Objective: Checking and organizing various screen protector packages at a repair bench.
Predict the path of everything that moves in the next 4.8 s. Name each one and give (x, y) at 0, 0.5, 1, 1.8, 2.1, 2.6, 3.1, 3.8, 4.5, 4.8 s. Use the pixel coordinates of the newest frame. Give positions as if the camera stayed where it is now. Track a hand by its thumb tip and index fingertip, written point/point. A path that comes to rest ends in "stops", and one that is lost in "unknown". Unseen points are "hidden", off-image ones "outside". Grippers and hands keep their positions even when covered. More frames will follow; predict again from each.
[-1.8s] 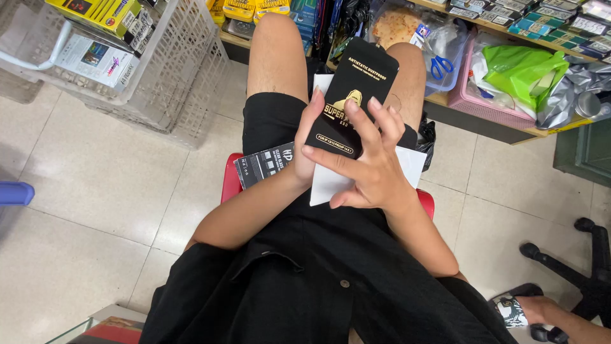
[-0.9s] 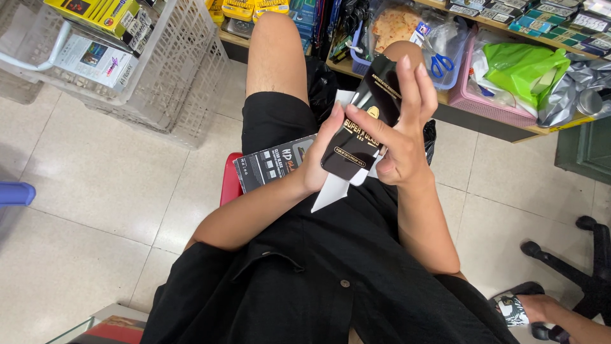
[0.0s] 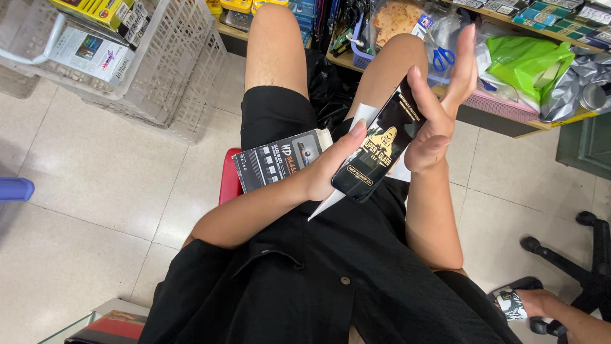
black Super Glass screen protector: (381, 141) (383, 140) (396, 158) (503, 129) (462, 123) (452, 121) (454, 125) hidden hidden hidden
white paper sleeve: (355, 148) (357, 150) (370, 161) (368, 137) (364, 131) (356, 143) (363, 143) (355, 134) (415, 131) (404, 128)
black HD Glass box labeled 16 Pro Max: (282, 161) (282, 161) (282, 161) (282, 161) (282, 161) (282, 161) (282, 161) (282, 161) (314, 158) (332, 148)
left hand: (356, 124)/(394, 140) (360, 126)/(392, 148) (378, 154)/(409, 139) (360, 136)/(372, 126) (373, 137)/(371, 120) (370, 136)/(373, 123) (372, 142)/(375, 128) (369, 127)/(370, 115) (324, 187)/(337, 140) (330, 179)/(330, 120)
right hand: (445, 140)/(403, 72) (449, 133)/(406, 68) (456, 137)/(419, 74) (562, 159)/(574, 117) (515, 135)/(537, 115) (495, 121)/(511, 110) (494, 123)/(516, 109) (377, 143)/(393, 124) (432, 131)/(451, 126) (431, 133)/(449, 130)

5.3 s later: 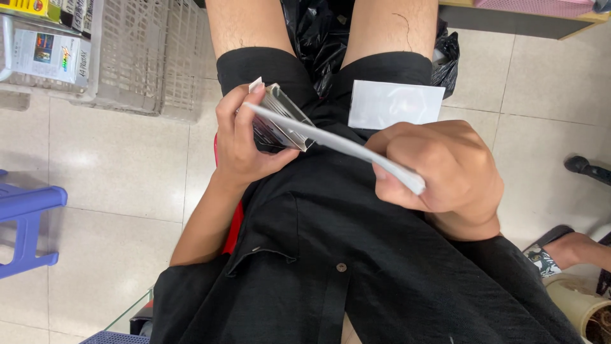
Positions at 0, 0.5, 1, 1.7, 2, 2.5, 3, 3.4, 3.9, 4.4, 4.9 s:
white paper sleeve: (334, 143) (347, 138) (340, 132) (337, 143) hidden hidden hidden hidden hidden hidden hidden
white paper sleeve: (395, 105) (395, 105) (395, 105) (395, 105) (395, 105) (386, 115) (426, 83) (274, 146) (324, 183) (320, 173) (320, 166)
black HD Glass box labeled 16 Pro Max: (277, 122) (281, 127) (279, 127) (288, 141) (291, 133) (279, 133) (139, 249) stops
left hand: (300, 137)/(259, 88) (303, 140)/(274, 94) (307, 143)/(273, 99) (315, 163)/(283, 113) (320, 162)/(276, 98) (311, 154)/(296, 87) (316, 205)/(325, 93) (315, 188)/(314, 126) (339, 228)/(340, 174) (335, 218)/(348, 170) (340, 202)/(365, 147)
right hand: (367, 164)/(398, 153) (384, 142)/(398, 129) (357, 139)/(368, 106) (372, 145)/(369, 87) (359, 156)/(349, 108) (386, 123)/(395, 76) (441, 115)/(453, 91) (383, 177)/(404, 113) (338, 188)/(346, 175) (336, 176)/(343, 166) (345, 153)/(354, 145)

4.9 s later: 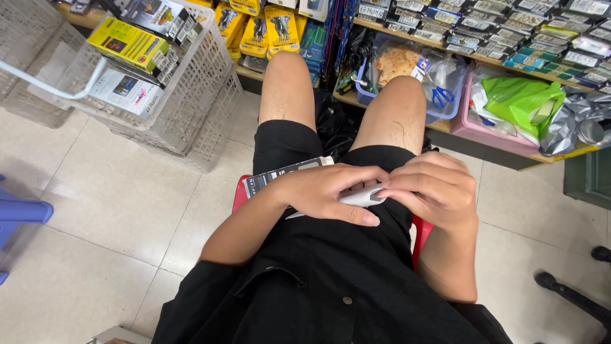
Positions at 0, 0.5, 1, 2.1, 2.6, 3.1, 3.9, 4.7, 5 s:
white paper sleeve: (355, 198) (329, 144) (349, 203) (323, 200) (342, 192) (339, 207) (370, 155) (351, 149) (347, 155)
HD Glass screen protector with gorilla print: hidden (463, 154) (395, 194) (359, 124) (367, 131) (387, 166) (497, 134) (460, 131) (441, 134)
left hand: (371, 225)/(391, 190) (353, 149)/(352, 123) (362, 205)/(408, 201) (336, 112)/(385, 119) (339, 122)/(377, 126) (373, 145)/(401, 171) (375, 153)/(379, 142) (364, 148)/(363, 106) (364, 150)/(361, 102)
right hand: (378, 189)/(388, 182) (537, 182)/(546, 176) (440, 155)/(447, 151) (344, 232)/(327, 190) (375, 215)/(344, 157) (433, 170)/(395, 113) (570, 141)/(561, 128) (532, 133)/(543, 136) (505, 131)/(518, 132)

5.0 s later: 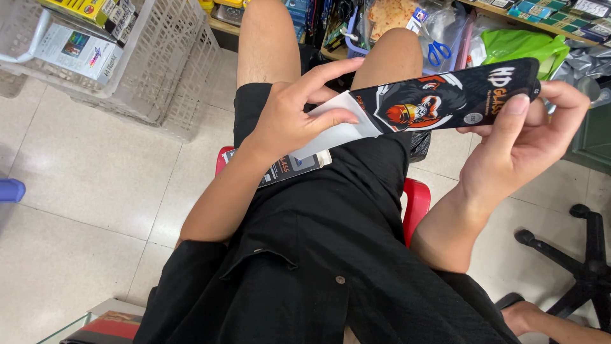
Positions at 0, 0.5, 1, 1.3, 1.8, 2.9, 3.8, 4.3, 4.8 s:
white paper sleeve: (336, 126) (341, 116) (343, 116) (340, 118) (365, 104) (409, 161) (391, 129) (344, 49) hidden
HD Glass screen protector with gorilla print: (444, 98) (422, 100) (417, 96) (373, 101) hidden hidden hidden hidden hidden
black HD Glass box labeled 16 Pro Max: (284, 165) (284, 165) (284, 165) (284, 165) (284, 165) (290, 77) (298, 70) (314, 7) outside
left hand: (355, 119)/(354, 60) (355, 122)/(357, 64) (355, 121)/(351, 108) (356, 119)/(353, 105) (346, 123)/(343, 94) (317, 129)/(301, 78) (321, 115)/(307, 63) (337, 65)/(330, 3) (335, 40)/outside
right hand: (519, 95)/(534, 96) (495, 93)/(517, 99) (468, 101)/(520, 87) (408, 107)/(418, 88) (383, 114)/(394, 91) (454, 168)/(506, 156) (419, 124)/(439, 122) (347, 61)/(368, 40) (332, 34)/(336, 4)

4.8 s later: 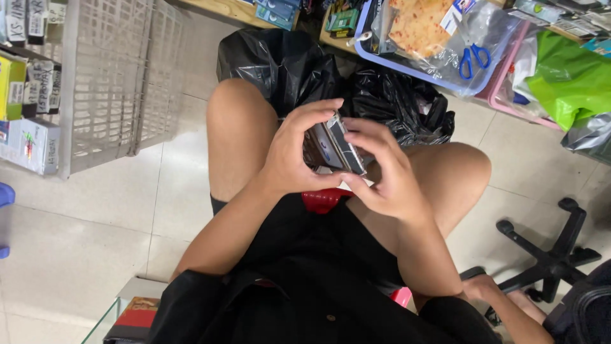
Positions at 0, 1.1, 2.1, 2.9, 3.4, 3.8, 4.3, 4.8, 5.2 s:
black HD Glass box labeled 16 Pro Max: (331, 145) (345, 115) (345, 111) (344, 116) (345, 109) (344, 90) outside outside outside
left hand: (348, 173)/(330, 117) (361, 137)/(343, 97) (360, 133)/(342, 96) (360, 136)/(337, 84) (355, 124)/(329, 74) (357, 126)/(346, 104) (364, 113)/(351, 67) (371, 110)/(371, 81) (369, 109)/(368, 80)
right hand: (344, 174)/(352, 134) (365, 122)/(359, 97) (380, 115)/(367, 97) (358, 120)/(365, 86) (378, 108)/(365, 91) (362, 113)/(355, 88) (412, 27)/outside (407, 7)/outside outside

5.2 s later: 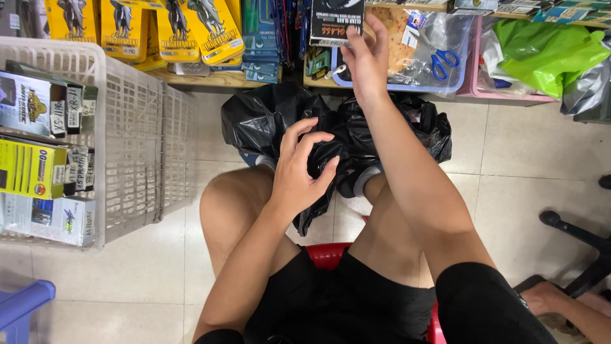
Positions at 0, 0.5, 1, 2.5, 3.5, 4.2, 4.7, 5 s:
black HD Glass box labeled 16 Pro Max: (337, 17) (338, 4) hidden outside outside outside hidden hidden
silver Anti-Static screen protector box: (31, 104) (31, 104) (31, 104) hidden (50, 109) (288, 287) outside (268, 340)
left hand: (334, 161)/(328, 138) (334, 162)/(329, 139) (336, 163)/(331, 141) (146, 154)/(130, 141) (87, 142)/(53, 113) outside/(243, 331) outside/(201, 319) outside/(246, 294)
right hand: (354, 33)/(365, 15) (350, 16)/(373, 8) (354, 3)/(335, 8) (255, 260)/(235, 230) (255, 224)/(246, 202) (334, 239)/(309, 223) (332, 328)/(321, 301) (376, 265)/(377, 256)

